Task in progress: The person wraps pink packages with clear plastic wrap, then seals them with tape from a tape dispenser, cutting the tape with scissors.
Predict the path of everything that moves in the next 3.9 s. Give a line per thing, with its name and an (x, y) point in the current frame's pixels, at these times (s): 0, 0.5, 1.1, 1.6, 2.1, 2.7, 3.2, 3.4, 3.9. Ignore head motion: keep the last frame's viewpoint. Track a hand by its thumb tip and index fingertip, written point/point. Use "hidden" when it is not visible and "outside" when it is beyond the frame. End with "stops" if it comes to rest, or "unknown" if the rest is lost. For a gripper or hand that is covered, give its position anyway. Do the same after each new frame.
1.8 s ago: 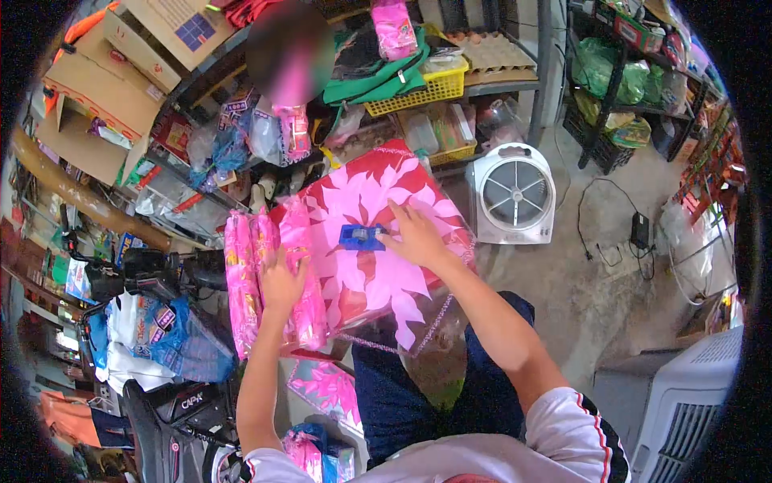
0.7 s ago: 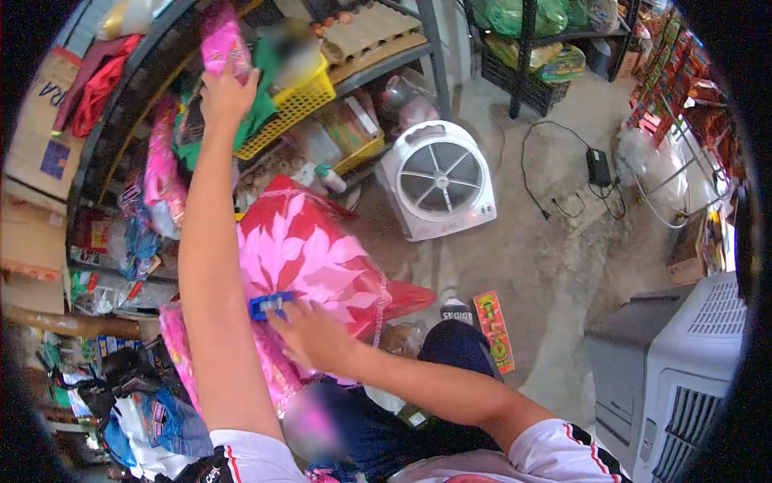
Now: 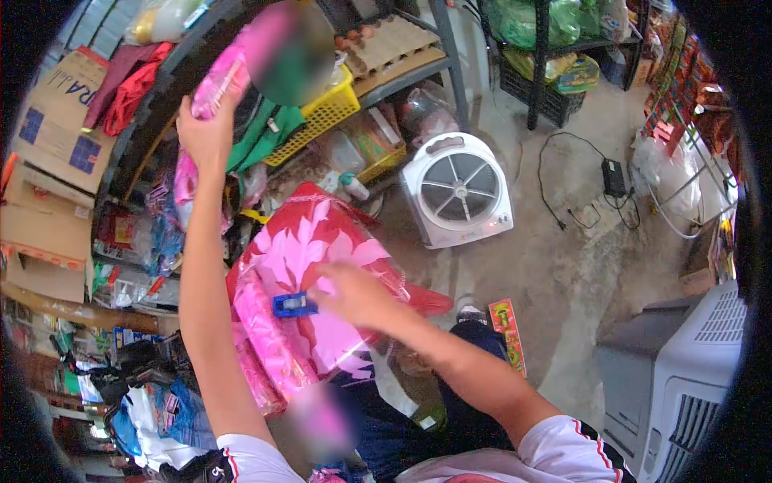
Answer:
flat pink wrapped package: (235, 69) (325, 270) (297, 293) (299, 297) (264, 280) (287, 291) (218, 151) (221, 95) (223, 111)
left hand: (228, 94)/(184, 98) (341, 354)/(299, 331) (338, 380)/(316, 359) (328, 373)/(284, 346) (336, 360)/(319, 340) (345, 367)/(327, 349) (240, 172)/(253, 163) (237, 100)/(244, 103) (223, 112)/(217, 135)
right hand: (313, 298)/(322, 272) (323, 247)/(322, 234) (290, 289)/(294, 257) (289, 297)/(291, 261) (284, 337)/(279, 275) (295, 281)/(302, 258) (343, 229)/(322, 219) (339, 232)/(310, 240) (337, 236)/(316, 251)

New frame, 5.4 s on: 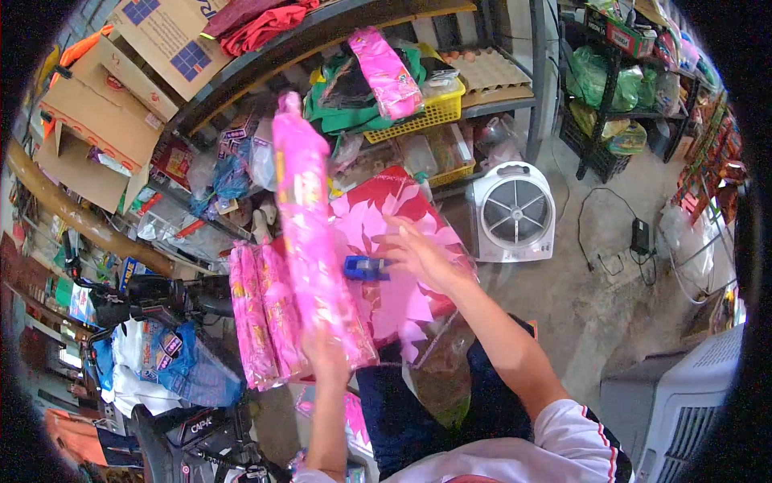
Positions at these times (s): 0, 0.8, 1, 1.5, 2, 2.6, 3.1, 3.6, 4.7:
pink and yellow wrapped package: (309, 217) (438, 273) (441, 281) (435, 289) (437, 292) (483, 278) (457, 278) (444, 272) (411, 275)
left hand: (319, 325)/(316, 309) (454, 367)/(417, 341) (454, 377)/(424, 356) (458, 380)/(431, 351) (461, 382)/(424, 353) (462, 366)/(458, 338) (462, 360)/(445, 337) (438, 350)/(425, 344) (442, 326)/(396, 289)
right hand: (401, 228)/(384, 221) (435, 219)/(428, 224) (433, 220)/(424, 227) (422, 230)/(415, 234) (425, 229)/(416, 233) (470, 200)/(442, 201) (468, 195)/(449, 197) (466, 202)/(457, 206) (406, 243)/(421, 229)

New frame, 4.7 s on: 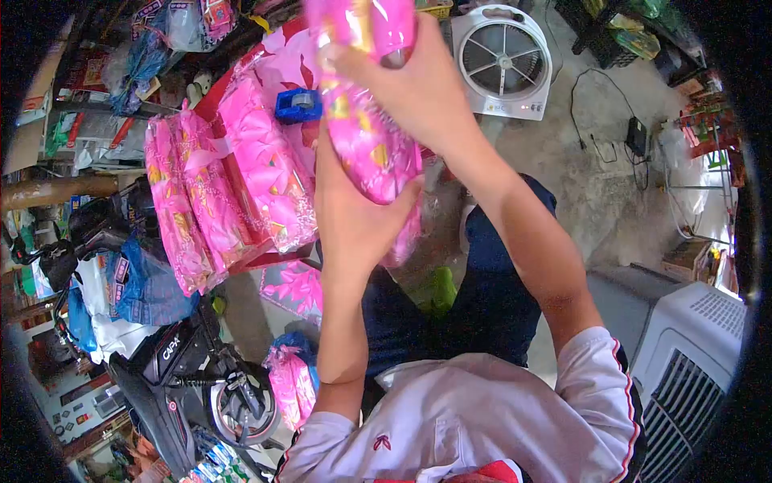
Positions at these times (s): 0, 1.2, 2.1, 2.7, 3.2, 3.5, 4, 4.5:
pink and yellow wrapped package: (368, 103) (232, 208) (384, 126) (386, 103) stops
wide pink wrapped package: (217, 14) (217, 14) (217, 14) outside outside outside (193, 33) (324, 117)
left hand: (420, 176)/(340, 116) (190, 239)/(214, 189) (407, 178)/(345, 135) outside outside/(199, 7) (170, 11)/(172, 16) (176, 133)/(179, 120) (339, 259)/(296, 227)
right hand: (352, 25)/(382, 18) (302, 262)/(254, 156) (351, 75)/(365, 65) (366, 69)/(406, 32) (359, 62)/(399, 26) (358, 60)/(398, 26) (333, 55)/(353, 24) (322, 59)/(309, 71)

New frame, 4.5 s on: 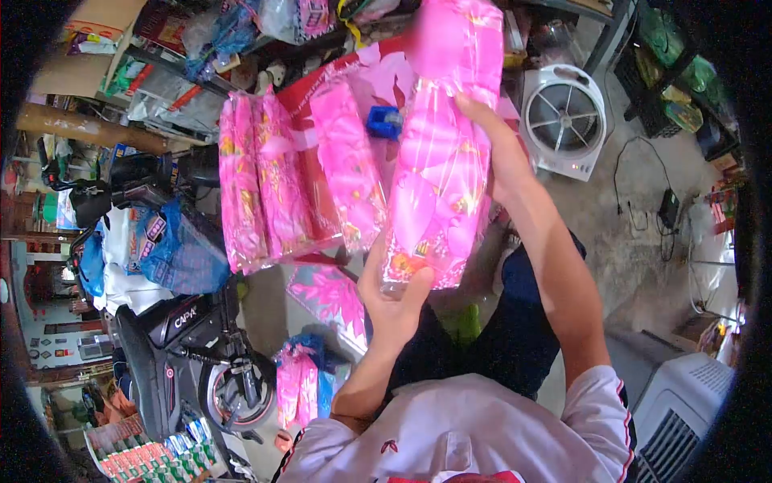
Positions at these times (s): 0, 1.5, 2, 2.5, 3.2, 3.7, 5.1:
wide pink wrapped package: (443, 145) (462, 198) (453, 213) (442, 219) (439, 221) stops
left hand: (422, 269)/(385, 232) (452, 294)/(437, 272) (453, 302)/(436, 286) (441, 317)/(429, 308) (439, 335)/(427, 309) (440, 309)/(437, 283) (428, 293)/(399, 253)
right hand: (458, 97)/(433, 100) (442, 131)/(424, 118) (441, 123)/(418, 126) (439, 126)/(412, 129) (440, 129)/(411, 134) (440, 128)/(412, 128) (441, 123)/(418, 127)

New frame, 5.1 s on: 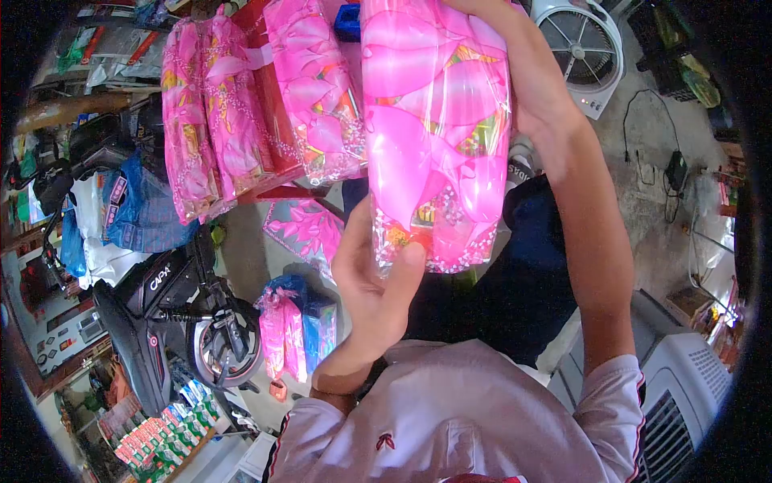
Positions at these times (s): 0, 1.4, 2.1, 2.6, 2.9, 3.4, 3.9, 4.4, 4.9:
left hand: (418, 247)/(375, 183) (407, 262)/(411, 292) (406, 243)/(411, 282) (407, 232)/(408, 274) (407, 232)/(411, 279) (404, 240)/(407, 286) (395, 230)/(407, 265) (397, 235)/(409, 261) (398, 232)/(410, 253)
right hand: outside/(400, 4) outside outside outside outside outside outside outside outside

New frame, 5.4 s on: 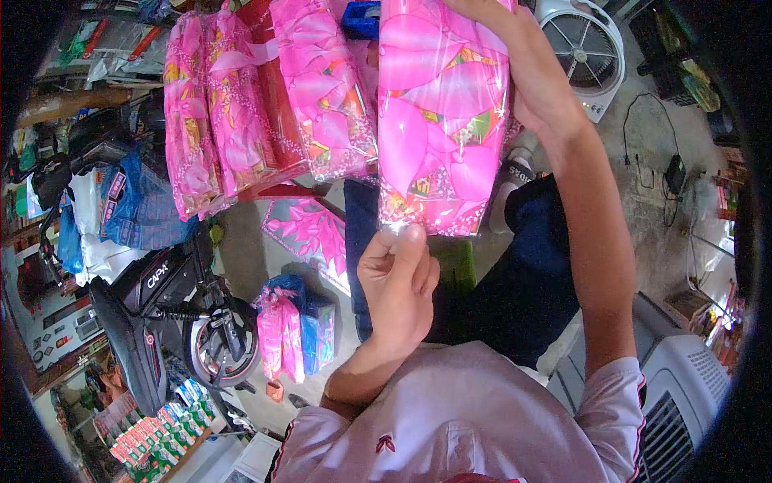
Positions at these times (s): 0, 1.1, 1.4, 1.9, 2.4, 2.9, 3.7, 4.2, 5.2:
wide pink wrapped package: (443, 101) (447, 93) (420, 84) (323, 103) (310, 110) (300, 97) (298, 110) stops
blue tape dispenser: (361, 19) (361, 19) (361, 19) (361, 19) (367, 21) (364, 21) (332, 128) (339, 341) (329, 312)
left hand: (406, 228)/(417, 247) (424, 224)/(414, 222) (424, 251)/(366, 196) (356, 261)/(329, 233) (356, 243)/(319, 212) (337, 223)/(301, 194) (290, 349)/(230, 287) (386, 365)/(326, 312) (375, 322)/(322, 303)
right hand: outside outside (405, 21)/(402, 19) (302, 83)/(334, 71) (392, 34)/outside (395, 32)/(392, 10) (428, 154)/(383, 94) (397, 357)/(368, 332) (388, 316)/(368, 298)

